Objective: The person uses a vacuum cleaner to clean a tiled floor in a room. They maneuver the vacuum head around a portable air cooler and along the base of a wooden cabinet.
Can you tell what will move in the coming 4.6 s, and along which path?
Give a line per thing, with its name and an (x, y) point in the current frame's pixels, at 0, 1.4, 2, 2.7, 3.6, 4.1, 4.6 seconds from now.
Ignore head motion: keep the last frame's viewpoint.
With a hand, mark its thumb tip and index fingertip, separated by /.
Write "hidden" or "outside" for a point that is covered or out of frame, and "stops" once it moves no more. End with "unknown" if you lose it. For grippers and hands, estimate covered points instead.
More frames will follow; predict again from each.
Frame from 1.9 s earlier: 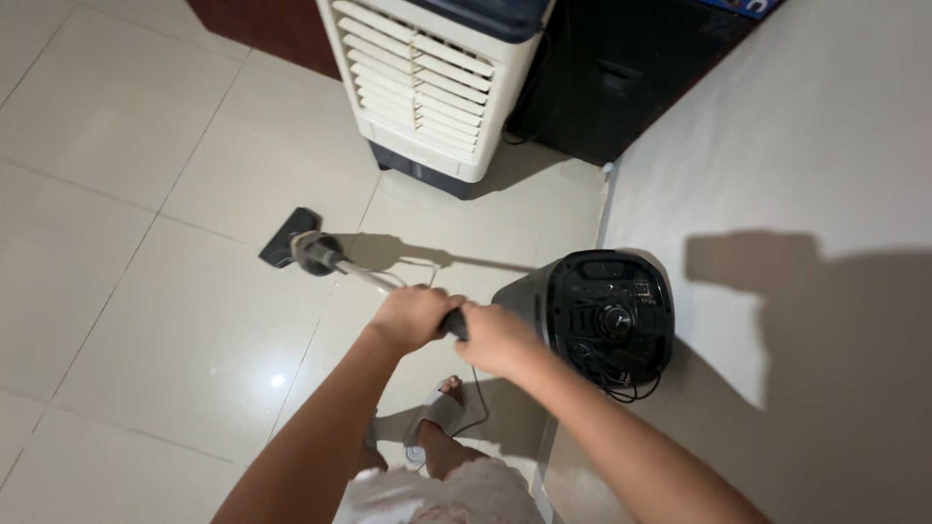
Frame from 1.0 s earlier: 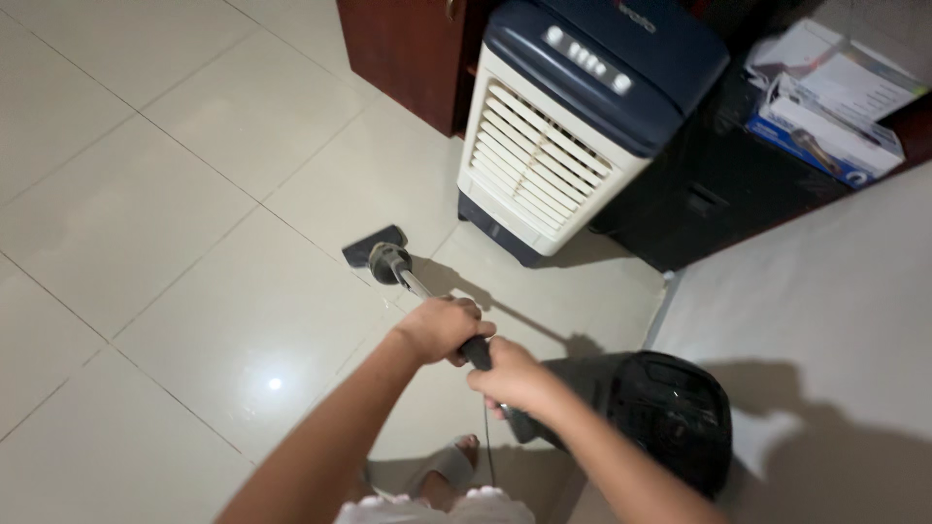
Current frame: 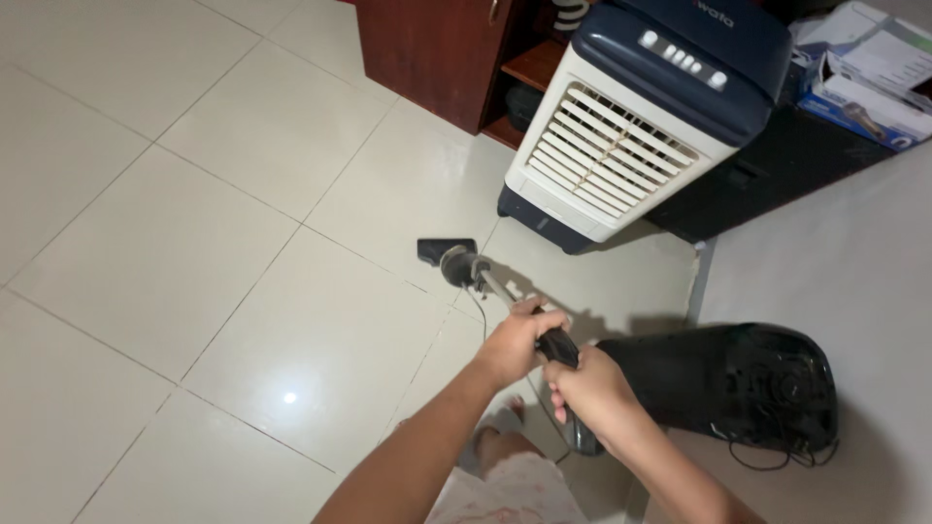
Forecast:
corded stick vacuum cleaner: (495, 287) (471, 128) (428, 110) (346, 55) (333, 143) (327, 218) (260, 282)
left hand: (548, 357)/(563, 327) (440, 198)/(438, 160) (405, 168)/(412, 128) (326, 116)/(310, 87) (334, 181)/(345, 186) (358, 244)/(359, 238) (312, 316)/(313, 332)
right hand: (546, 366)/(553, 373) (478, 194)/(484, 196) (431, 156)/(436, 159) (326, 81)/(330, 89) (317, 195)/(323, 204) (309, 275)/(319, 288) (242, 378)/(253, 383)

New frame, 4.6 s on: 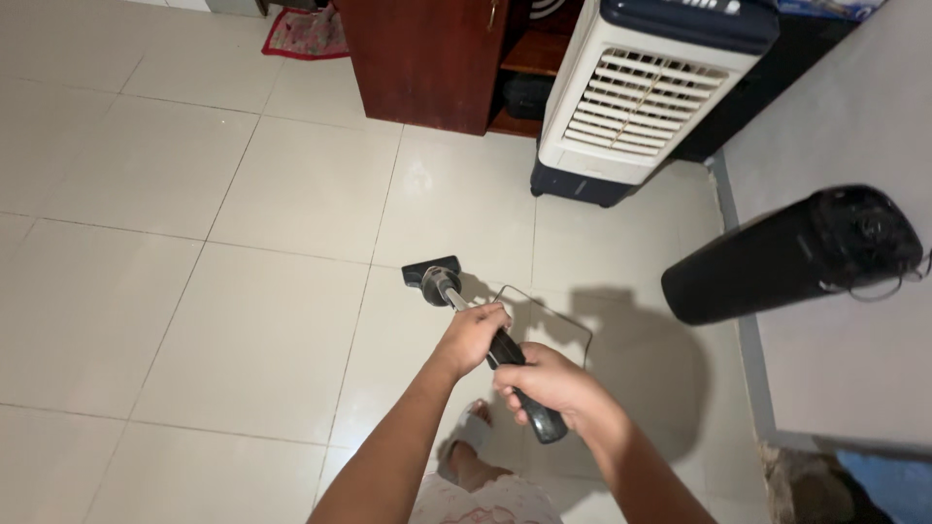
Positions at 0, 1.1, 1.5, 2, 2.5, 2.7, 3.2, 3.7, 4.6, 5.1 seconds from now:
corded stick vacuum cleaner: (457, 301) (391, 257) (380, 169) (370, 129) (334, 195) (321, 223) (314, 301) (303, 378) (304, 230) (339, 136)
left hand: (503, 317)/(502, 331) (333, 294)/(342, 279) (294, 207)/(299, 191) (297, 190)/(306, 178) (315, 245)/(324, 231) (335, 268)/(345, 255) (353, 358)/(359, 316) (349, 427)/(355, 374) (328, 283)/(331, 259) (352, 186)/(351, 167)
right hand: (496, 380)/(505, 381) (405, 308)/(411, 314) (383, 216)/(389, 220) (368, 176)/(373, 182) (332, 268)/(340, 278) (308, 303)/(316, 312) (282, 388)/(298, 404) (275, 500)/(297, 523) (295, 301)/(301, 321) (350, 196)/(350, 206)

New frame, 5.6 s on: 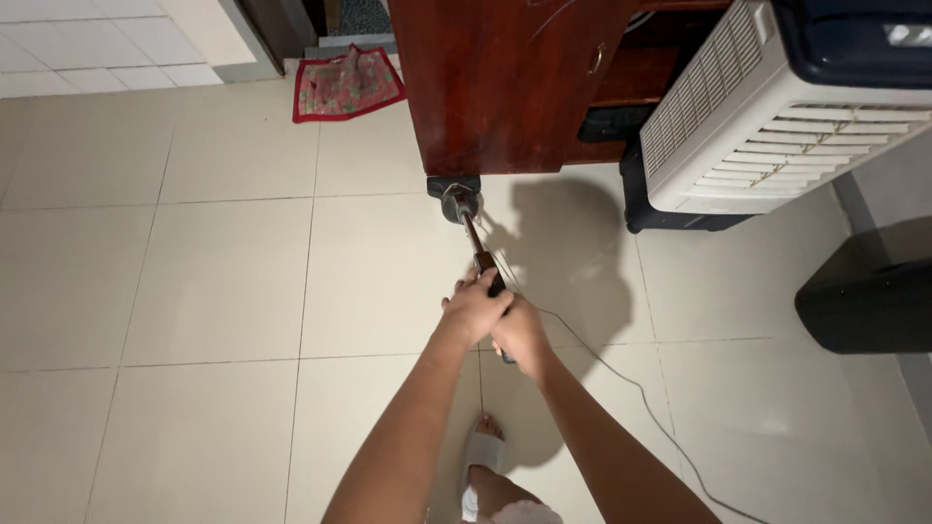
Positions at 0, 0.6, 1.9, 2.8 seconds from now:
corded stick vacuum cleaner: (473, 237) (469, 234) (464, 240) (457, 228)
left hand: (509, 295)/(491, 267) (487, 298)/(482, 280) (491, 290)/(479, 270) (478, 280)/(476, 265)
right hand: (487, 308)/(487, 318) (486, 295)/(492, 302) (482, 291)/(476, 308) (478, 277)/(477, 270)

